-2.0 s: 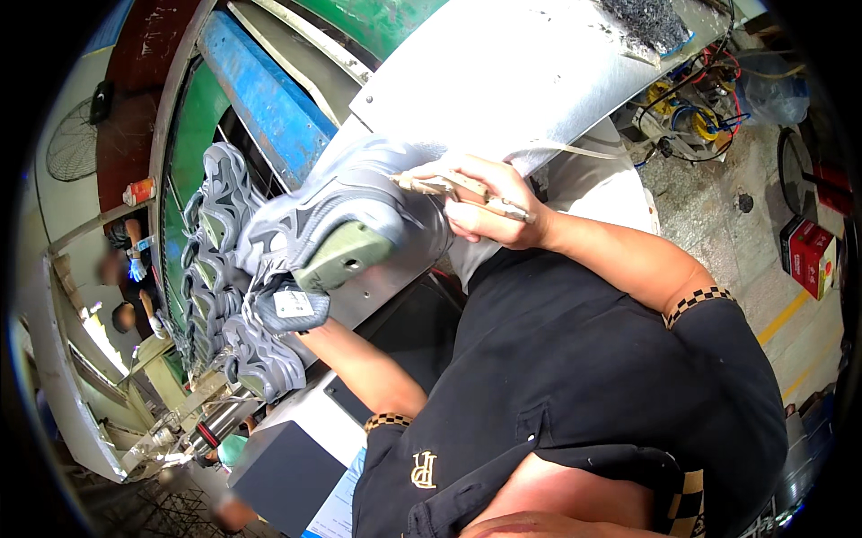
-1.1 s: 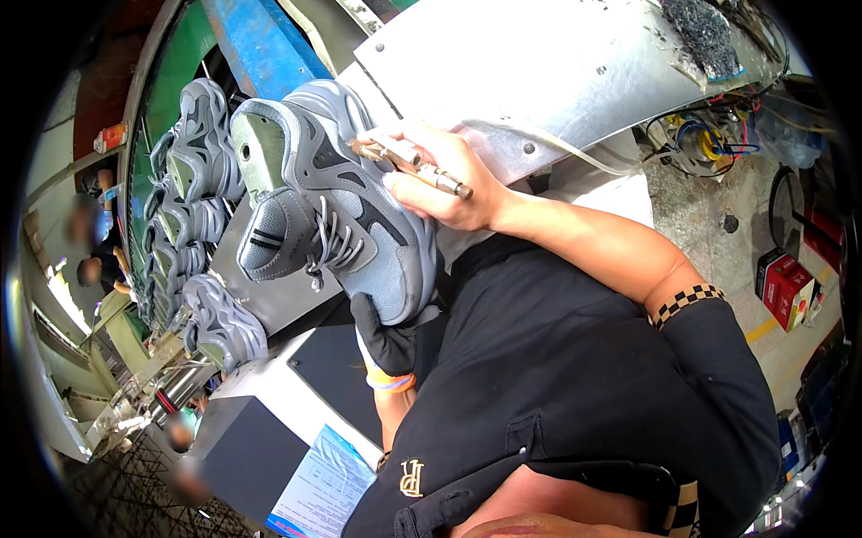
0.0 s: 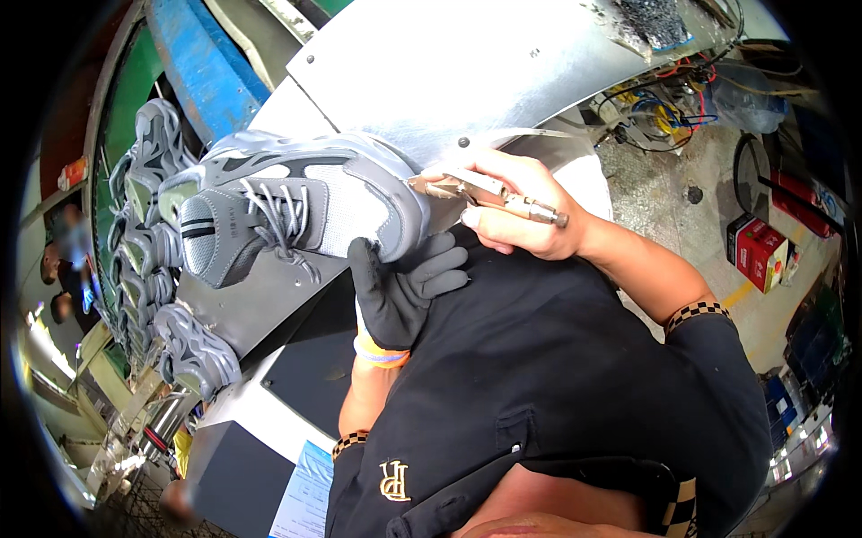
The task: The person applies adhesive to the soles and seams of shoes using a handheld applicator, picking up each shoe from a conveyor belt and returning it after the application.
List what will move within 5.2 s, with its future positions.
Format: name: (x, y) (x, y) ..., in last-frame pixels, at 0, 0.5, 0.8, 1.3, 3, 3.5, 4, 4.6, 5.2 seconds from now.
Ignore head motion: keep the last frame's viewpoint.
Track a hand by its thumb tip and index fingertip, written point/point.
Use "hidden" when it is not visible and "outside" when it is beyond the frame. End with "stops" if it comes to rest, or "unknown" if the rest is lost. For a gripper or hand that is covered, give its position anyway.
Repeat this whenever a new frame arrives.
metal adhesive applicator gun: (485, 194) (505, 159) (436, 78) (418, 36) outside outside (664, 80) hidden (449, 106)
gray sneaker: (296, 202) (294, 185) (294, 189) (279, 187) hidden hidden hidden hidden hidden
gray sneaker: (155, 151) (155, 151) (155, 151) (155, 151) (196, 155) (113, 255) (264, 268) (250, 189) (247, 131)
left hand: (344, 245)/(425, 222) (351, 148)/(454, 129) (380, 135)/(403, 95) (281, 293)/(196, 262) (174, 80)/(166, 95) (101, 279)/(69, 304) unknown
right hand: (474, 217)/(433, 185) (478, 178)/(446, 121) (417, 99)/(408, 99) (376, 59)/(367, 6) outside outside (652, 70)/(639, 34) unknown

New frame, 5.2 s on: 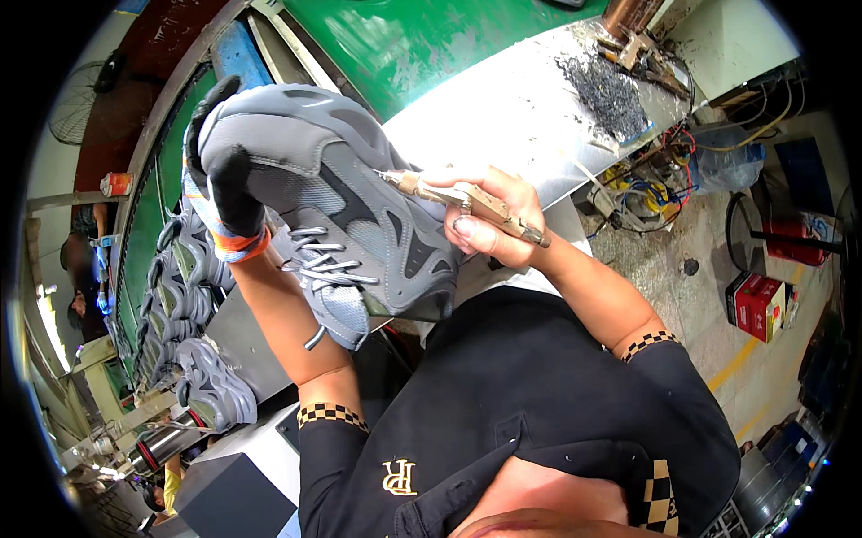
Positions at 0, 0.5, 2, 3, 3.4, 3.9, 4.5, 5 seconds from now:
metal adhesive applicator gun: (469, 204) (487, 242) (422, 240) (450, 269) (462, 249) (432, 239) (485, 265) (544, 255)
gray sneaker: (337, 202) (335, 215) (346, 265) (349, 248) (349, 247) (349, 248) (355, 243) (380, 242)
left hand: (228, 148)/(225, 89) (194, 168)/(213, 121) (337, 358)/(353, 336) (359, 331)/(402, 316) (360, 328)/(411, 314) (364, 328)/(415, 315) (369, 321)/(430, 313) (433, 262)/(503, 268)
right hand: (460, 222)/(430, 177) (478, 259)/(453, 221) (407, 252)/(394, 221) (443, 283)/(425, 251) (451, 264)/(434, 226) (420, 249)/(405, 209) (480, 281)/(455, 265) (531, 274)/(518, 258)

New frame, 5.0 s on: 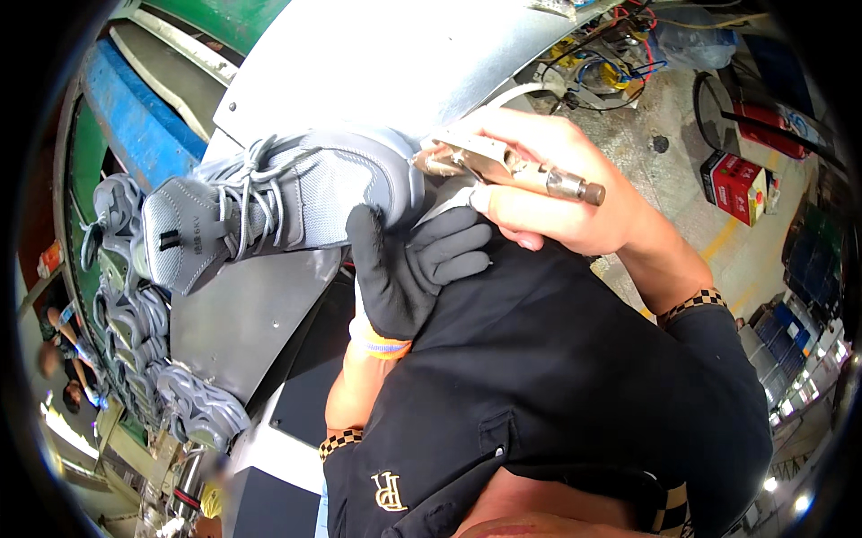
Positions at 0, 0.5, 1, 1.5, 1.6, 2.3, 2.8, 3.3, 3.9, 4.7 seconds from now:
metal adhesive applicator gun: (501, 164) (479, 158) outside outside outside outside outside (567, 163) (104, 123) (325, 142)
gray sneaker: (276, 202) (274, 200) (274, 208) outside hidden hidden hidden hidden hidden hidden
gray sneaker: (116, 226) (116, 226) (116, 226) (116, 226) (116, 226) (146, 237) (189, 293) (222, 226) (172, 219) (173, 212)
left hand: (346, 208)/(445, 185) (344, 121)/(443, 97) (261, 331)/(203, 285) outside unknown
right hand: (486, 198)/(461, 176) (466, 176)/(435, 111) (533, 4)/outside outside outside outside outside (549, 277)/(404, 53) unknown

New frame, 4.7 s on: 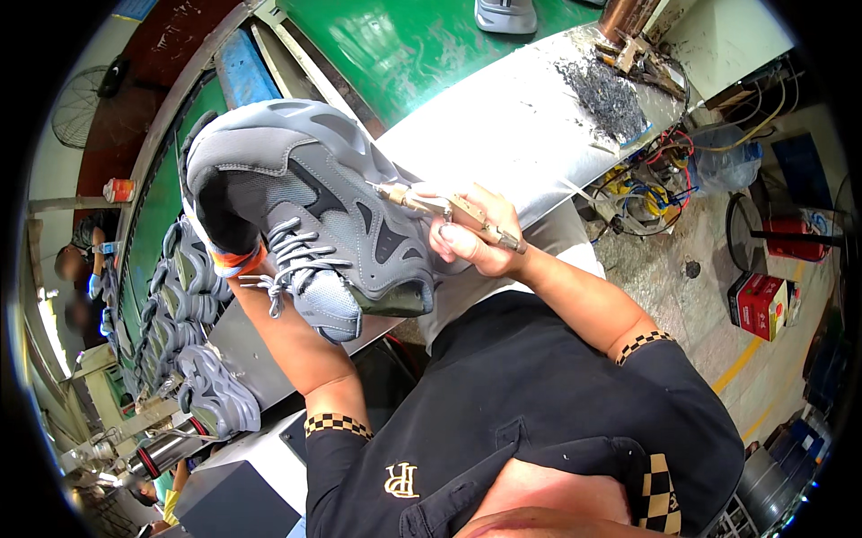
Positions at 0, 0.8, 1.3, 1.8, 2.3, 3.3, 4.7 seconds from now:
metal adhesive applicator gun: (451, 213) (450, 239) (461, 241) (402, 244) (392, 241) (516, 237) (543, 135)
gray sneaker: (317, 215) (315, 230) (313, 245) (305, 274) (324, 278) (346, 260) (339, 268)
left hand: (213, 184)/(209, 133) (197, 201)/(207, 159) (198, 236)/(220, 203) (266, 352)/(279, 328) (348, 354)/(378, 335) (398, 276)/(473, 271) (303, 335)/(268, 300)
right hand: (443, 234)/(417, 192) (445, 258)/(420, 222) (454, 256)/(429, 228) (394, 254)/(380, 222) (382, 258)/(369, 234) (501, 257)/(481, 246) (521, 141)/(519, 108)

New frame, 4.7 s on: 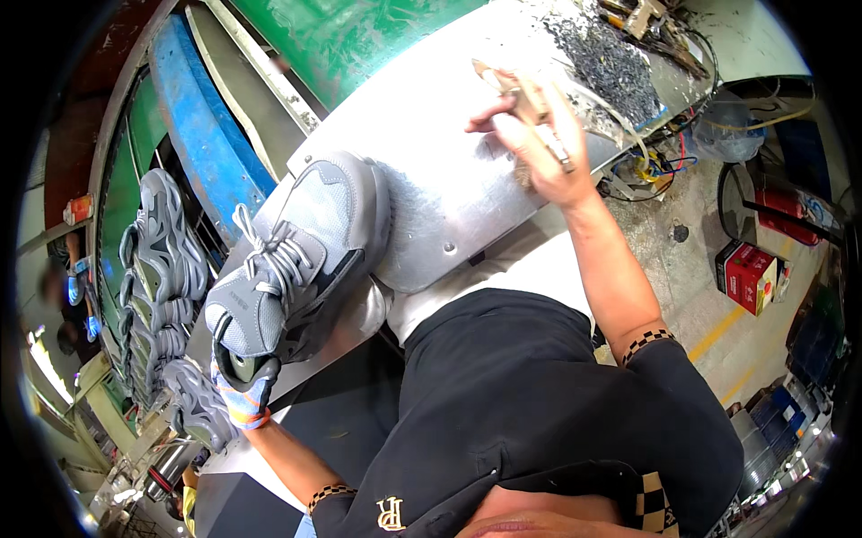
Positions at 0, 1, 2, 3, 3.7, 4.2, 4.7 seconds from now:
metal adhesive applicator gun: (528, 118) (582, 100) (589, 87) (587, 261) (373, 215) (413, 225) (511, 174)
gray sneaker: (299, 262) (237, 28) hidden hidden hidden hidden hidden
gray sneaker: (162, 239) (162, 239) (142, 297) (253, 431) (208, 333) (205, 285) (234, 251)
left hand: (269, 360)/(228, 324) (179, 70)/(187, 53) (114, 286)/(84, 257) (225, 382)/(56, 308) (134, 243)/(95, 123) (146, 184)/(108, 130) (151, 171)/(136, 137)
right hand: (498, 126)/(496, 80) (568, 111)/(567, 70) (578, 92)/(577, 52) (567, 287)/(544, 185) (361, 253)/(298, 169) (424, 258)/(394, 196) (520, 198)/(495, 131)

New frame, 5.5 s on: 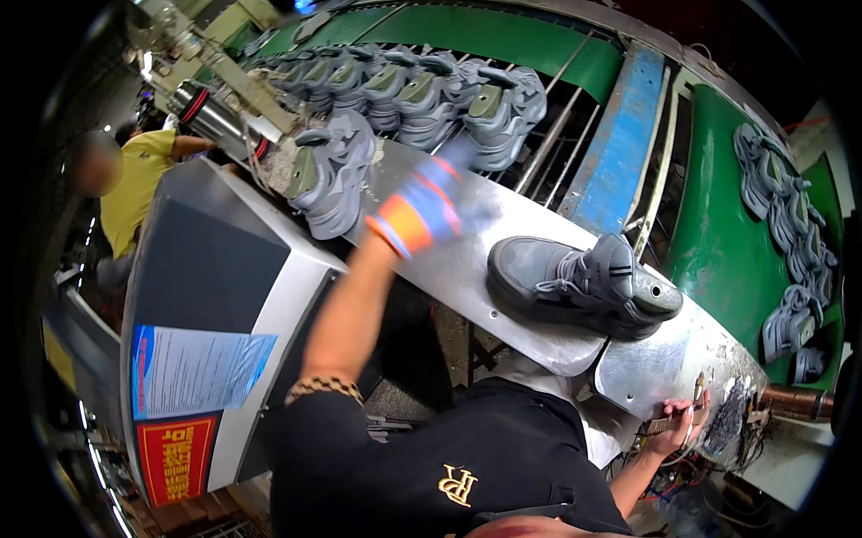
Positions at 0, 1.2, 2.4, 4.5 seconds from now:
metal adhesive applicator gun: (695, 408) (691, 407) (741, 226) (671, 356)
gray sneaker: (582, 285) (582, 285) (582, 285) (634, 266)
left hand: (491, 209)/(477, 143) (298, 45)/(307, 50) (509, 85)/(500, 66) (604, 134)/(607, 99)
right hand: (689, 408)/(704, 388) (690, 403)/(705, 385) (733, 217)/(745, 193) (660, 363)/(665, 328)

